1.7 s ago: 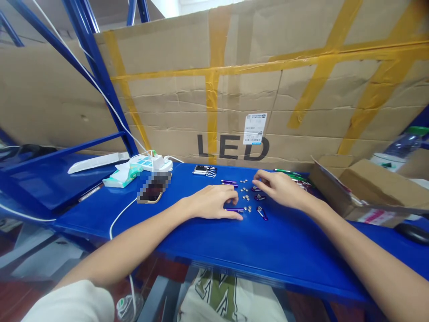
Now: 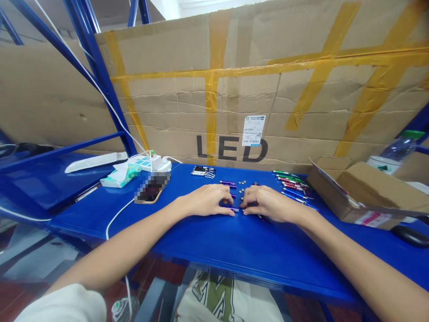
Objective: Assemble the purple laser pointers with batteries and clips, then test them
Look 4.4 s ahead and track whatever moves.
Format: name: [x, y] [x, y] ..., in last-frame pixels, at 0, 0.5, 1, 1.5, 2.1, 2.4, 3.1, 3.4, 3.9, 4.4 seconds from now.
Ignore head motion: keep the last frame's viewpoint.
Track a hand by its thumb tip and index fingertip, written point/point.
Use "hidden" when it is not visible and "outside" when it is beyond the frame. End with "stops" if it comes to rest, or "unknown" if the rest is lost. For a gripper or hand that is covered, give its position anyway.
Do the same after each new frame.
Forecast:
purple laser pointer barrel: [232, 209] [233, 201] [236, 199] stops
silver button battery: hidden hidden [245, 189] [243, 191] [239, 193] [238, 196] hidden hidden hidden hidden
silver button battery: hidden hidden hidden hidden hidden hidden hidden [249, 210] [245, 201] [241, 193]
left hand: [236, 215]/[233, 208] [235, 204]/[233, 201] [238, 197]/[237, 195] [239, 200]/[238, 197] [240, 202]/[239, 199] [241, 203]/[241, 199] [239, 200]/[241, 196] [240, 202]/[239, 197] stops
right hand: [242, 213]/[242, 214] [242, 206]/[246, 208] [245, 185]/[249, 186] [243, 188]/[246, 186] [239, 194]/[238, 185] [239, 195]/[241, 194] [250, 195]/[249, 199] [248, 210]/[249, 211] [249, 208]/[251, 209] [243, 191]/[245, 193]

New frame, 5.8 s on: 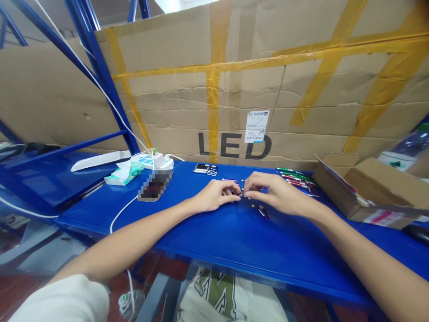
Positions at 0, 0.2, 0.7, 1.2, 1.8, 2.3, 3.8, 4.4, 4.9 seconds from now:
purple laser pointer barrel: [240, 195] [240, 196] [240, 196] [240, 197] [240, 196] [240, 194] [234, 187] [236, 188] [232, 191]
purple carabiner clip: [263, 212] [263, 212] [263, 212] [263, 212] [263, 212] [263, 212] [263, 212] [263, 212] [255, 205]
left hand: [242, 200]/[241, 196] [242, 201]/[241, 197] [243, 203]/[239, 196] [246, 202]/[240, 196] [246, 203]/[240, 196] [246, 201]/[240, 195] [239, 190]/[239, 189] [243, 192]/[244, 187] [242, 194]/[241, 192]
right hand: [246, 192]/[247, 195] [253, 189]/[250, 192] [253, 206]/[255, 208] [243, 191]/[246, 193] [245, 194]/[244, 197] [255, 197]/[258, 196] [240, 187]/[245, 192] [245, 184]/[254, 198] [255, 208]/[264, 211]

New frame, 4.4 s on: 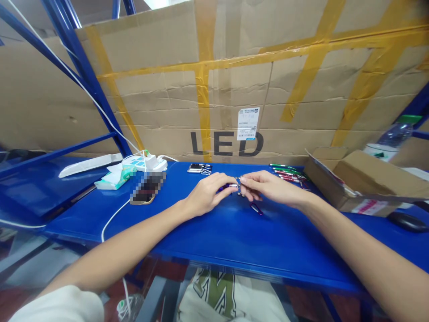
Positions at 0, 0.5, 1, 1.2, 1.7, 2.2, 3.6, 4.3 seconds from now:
purple laser pointer barrel: [229, 186] [225, 189] [225, 187] [224, 188] [225, 186] [223, 183] [223, 182] [240, 213]
purple carabiner clip: [256, 208] [249, 202] [241, 182] [239, 181] [235, 182] [233, 177] [238, 181] [260, 215]
left hand: [236, 190]/[237, 185] [235, 192]/[234, 190] [236, 188]/[234, 185] [236, 188]/[234, 185] [235, 187]/[226, 186] [232, 184]/[226, 183] [233, 183]/[229, 181] [241, 218]/[240, 213]
right hand: [237, 182]/[247, 196] [249, 205]/[258, 208] [240, 187]/[237, 180] [238, 186]/[241, 187] [233, 189]/[237, 198] [232, 179]/[234, 188] [240, 181]/[246, 192] [261, 215]/[277, 219]

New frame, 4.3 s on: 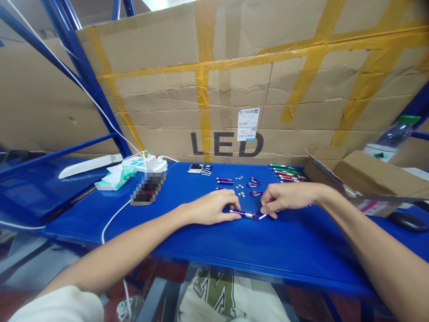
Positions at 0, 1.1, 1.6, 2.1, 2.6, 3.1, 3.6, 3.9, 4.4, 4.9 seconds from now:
purple laser pointer barrel: [223, 189] [227, 184] [232, 189] stops
left hand: [242, 218]/[240, 214] [228, 188]/[228, 185] [233, 195]/[233, 189] [235, 196]/[233, 192] stops
right hand: [262, 216]/[278, 220] [241, 190]/[242, 192] [238, 184]/[239, 187] [237, 186]/[236, 188] [237, 186]/[236, 189] [237, 187]/[236, 189] [236, 187]/[235, 189] [236, 188]/[235, 191] [236, 189]/[234, 191] [244, 184]/[243, 187]

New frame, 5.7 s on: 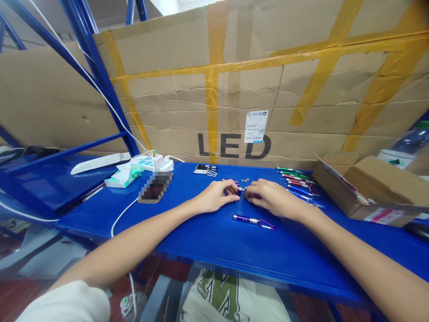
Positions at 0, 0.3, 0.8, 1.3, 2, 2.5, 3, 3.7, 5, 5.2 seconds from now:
left hand: [241, 199]/[239, 194] [241, 200]/[238, 194] [241, 200]/[238, 194] [241, 199]/[238, 194] [241, 199]/[238, 195] [241, 199]/[238, 195] [241, 199]/[238, 196] [243, 199]/[237, 195] [240, 189]/[242, 192] [241, 185]/[241, 193]
right hand: [249, 198]/[248, 202] [248, 195]/[248, 198] [247, 189]/[244, 191] [243, 191]/[239, 194] [249, 200]/[248, 205] [245, 190]/[246, 192] [245, 190]/[243, 192] [244, 189]/[241, 192] [247, 184]/[245, 187] [247, 184]/[245, 187]

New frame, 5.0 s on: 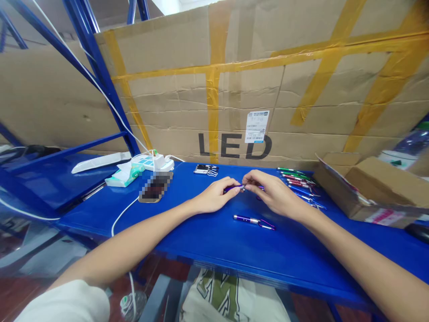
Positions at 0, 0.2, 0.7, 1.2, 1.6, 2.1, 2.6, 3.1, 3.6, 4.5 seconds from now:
right hand: [247, 184]/[245, 187] [247, 184]/[245, 187] [244, 186]/[244, 181] [241, 184]/[250, 180] [241, 188]/[249, 183] [241, 183]/[244, 189] [243, 194]/[249, 197] [249, 189]/[245, 194] [240, 189]/[251, 198] [244, 188]/[244, 192]

